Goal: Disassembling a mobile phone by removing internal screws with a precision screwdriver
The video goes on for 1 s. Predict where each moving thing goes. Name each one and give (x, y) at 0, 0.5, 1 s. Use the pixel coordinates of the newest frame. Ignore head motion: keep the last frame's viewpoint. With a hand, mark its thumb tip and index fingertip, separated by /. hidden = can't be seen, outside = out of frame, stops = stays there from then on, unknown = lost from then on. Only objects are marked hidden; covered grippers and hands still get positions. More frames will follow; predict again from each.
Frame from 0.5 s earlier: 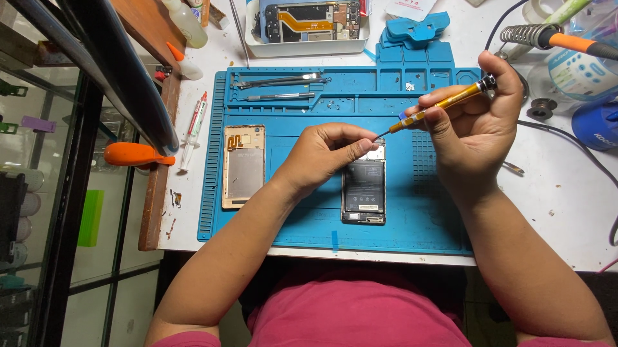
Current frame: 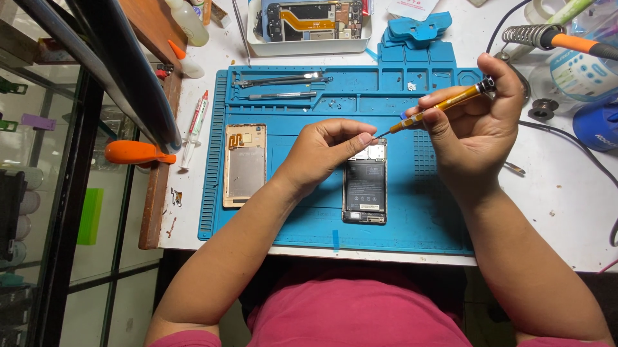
gold precision screwdriver: (438, 107) (439, 107) (413, 106)
left hand: (369, 140)/(376, 131) (370, 140)/(376, 132) (352, 131)/(357, 126)
right hand: (428, 112)/(474, 65) (427, 111)/(477, 67) (408, 101)/(432, 64)

